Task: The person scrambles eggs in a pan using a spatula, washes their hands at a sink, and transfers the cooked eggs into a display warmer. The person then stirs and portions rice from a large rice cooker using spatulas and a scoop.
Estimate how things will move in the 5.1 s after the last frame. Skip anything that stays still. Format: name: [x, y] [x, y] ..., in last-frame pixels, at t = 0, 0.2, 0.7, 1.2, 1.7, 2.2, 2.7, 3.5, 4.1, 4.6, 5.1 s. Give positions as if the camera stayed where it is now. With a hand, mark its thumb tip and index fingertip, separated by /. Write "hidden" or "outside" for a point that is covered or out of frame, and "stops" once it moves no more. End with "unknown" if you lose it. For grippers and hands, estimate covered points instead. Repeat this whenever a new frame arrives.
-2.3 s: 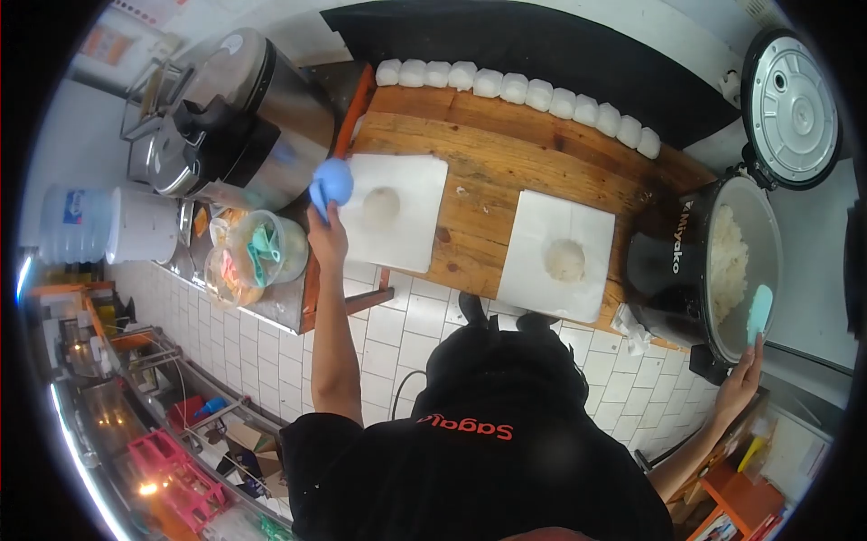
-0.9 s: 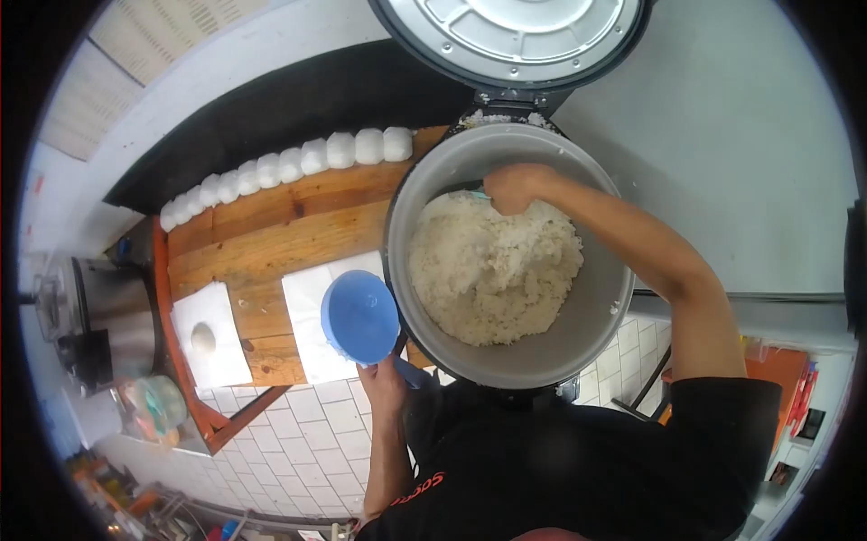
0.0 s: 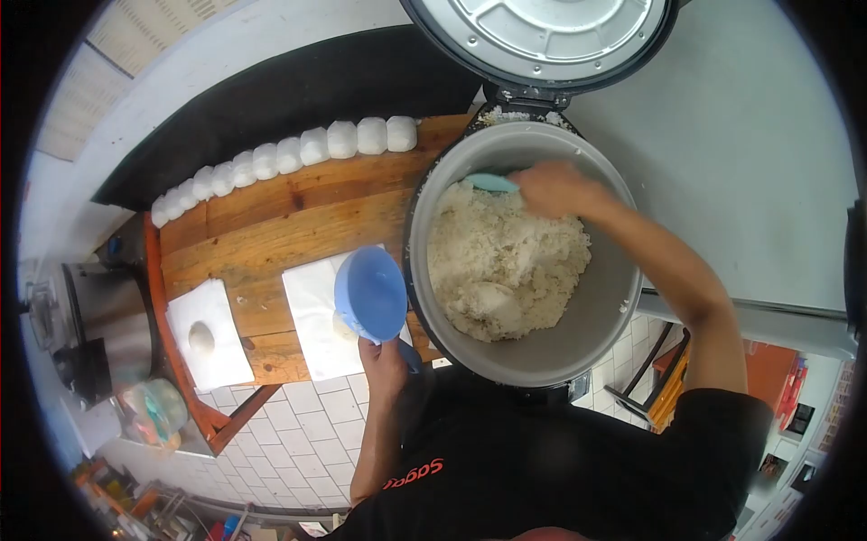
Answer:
blue plastic scoop: [373, 296] [373, 299] [373, 296] [373, 298] [370, 305] [362, 293] [366, 291] [368, 288] [368, 314] [385, 314] [376, 307]
teal rice paddle: [496, 184] [486, 196] [479, 303] [478, 209] [464, 219] [457, 252] [507, 229] [464, 286] [497, 219] [462, 221] [482, 272]
right hand: [530, 203]/[522, 194] [504, 207]/[502, 200] [515, 290]/[512, 285] [493, 213]/[497, 198] [475, 227]/[478, 220] [502, 262]/[499, 253] [547, 249]/[556, 241] [467, 284]/[505, 278] [503, 217]/[513, 211] [473, 217]/[480, 216] [512, 258]/[517, 249]

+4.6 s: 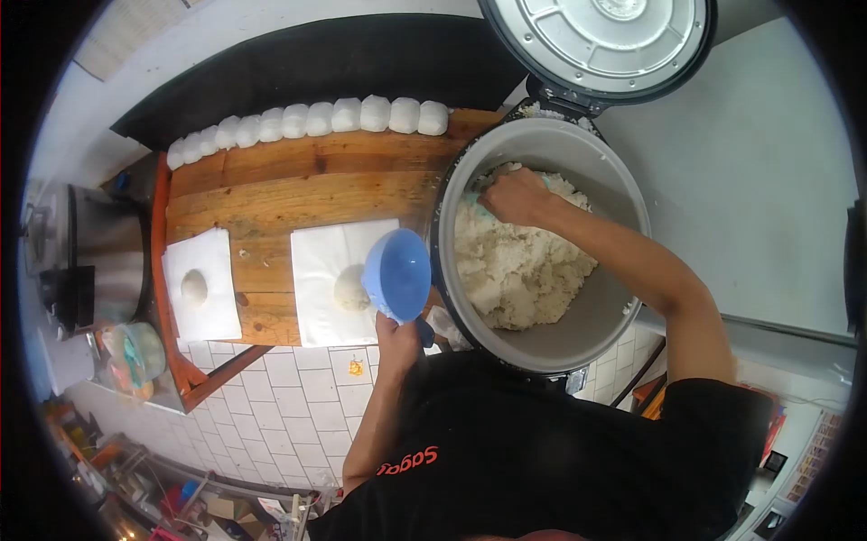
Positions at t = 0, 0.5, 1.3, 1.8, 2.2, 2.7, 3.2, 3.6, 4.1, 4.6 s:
blue plastic scoop: [400, 279] [390, 271] [392, 268] [386, 266] [386, 258] stops
teal rice paddle: [485, 204] [502, 251] [492, 267] [478, 198] [479, 227] [537, 262] [544, 241] [553, 243] [549, 272] [565, 272]
left hand: [411, 301]/[414, 293] [400, 290]/[400, 284] [402, 291]/[404, 283] [399, 289]/[402, 284] [398, 282]/[402, 277] [394, 277]/[401, 278] [393, 275]/[400, 274] [396, 277]/[401, 274] [398, 280]/[406, 274] [403, 280]/[408, 271]
right hand: [497, 202]/[502, 203] [533, 241]/[537, 235] [532, 273]/[515, 256] [504, 203]/[507, 199] [492, 229]/[498, 231] [569, 264]/[567, 255] [550, 240]/[570, 238] [560, 258]/[575, 257] [559, 272]/[575, 263] [575, 262]/[588, 253]

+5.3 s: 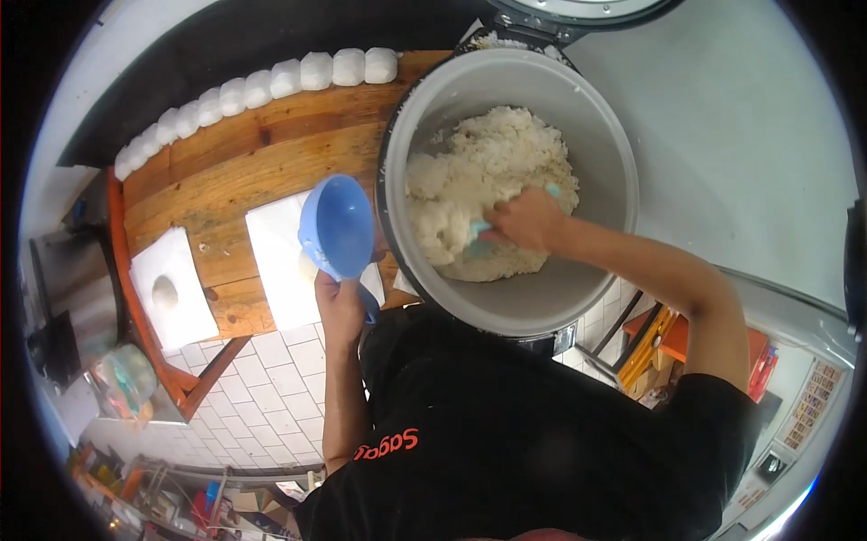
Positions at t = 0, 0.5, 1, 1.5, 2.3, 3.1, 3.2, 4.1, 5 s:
blue plastic scoop: [337, 231] [321, 250] [315, 254] [300, 239] [298, 239] [307, 237] [309, 240] [312, 231] [297, 258]
teal rice paddle: [482, 231] [501, 148] [523, 132] [519, 243] [572, 147] [544, 126] [506, 134] [466, 190] [485, 136]
left hand: [353, 260]/[362, 246] [341, 274]/[349, 255] [335, 277]/[343, 261] [317, 270]/[334, 270] [316, 268]/[330, 268] [323, 266]/[339, 269] [324, 269]/[340, 272] [326, 262]/[338, 264] [314, 289]/[324, 289]
right hand: [486, 241]/[504, 224] [520, 161]/[523, 149] [544, 165]/[544, 162] [545, 238]/[554, 234] [602, 174]/[599, 169] [560, 163]/[563, 162] [528, 152]/[534, 155] [504, 211]/[504, 207] [520, 159]/[523, 164]

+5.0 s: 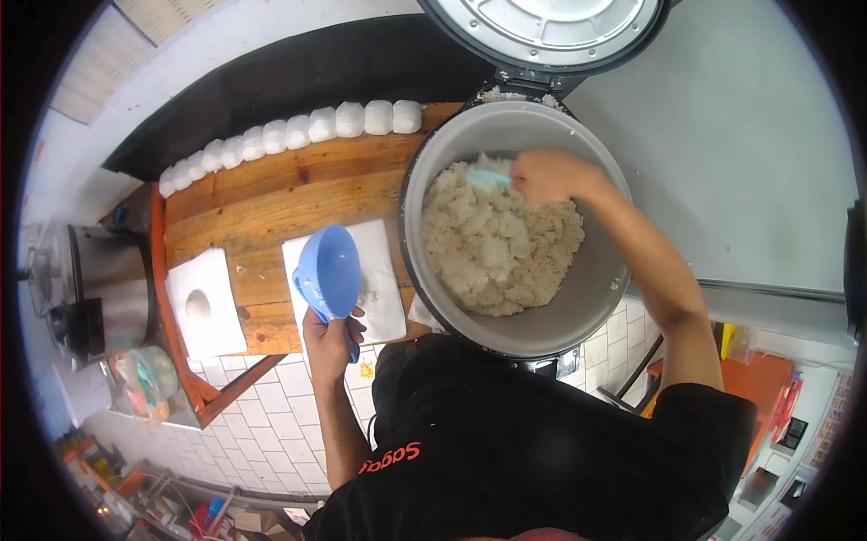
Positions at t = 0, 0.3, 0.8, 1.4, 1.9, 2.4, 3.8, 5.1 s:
teal rice paddle: [492, 179] [481, 225] [480, 184] [490, 262] [523, 202] [504, 180] [527, 305] [499, 213]
right hand: [522, 197]/[526, 203] [507, 237]/[516, 238] [509, 198]/[516, 198] [521, 279]/[521, 278] [555, 213]/[552, 213] [530, 195]/[522, 187] [559, 304]/[559, 298] [517, 218]/[526, 210]

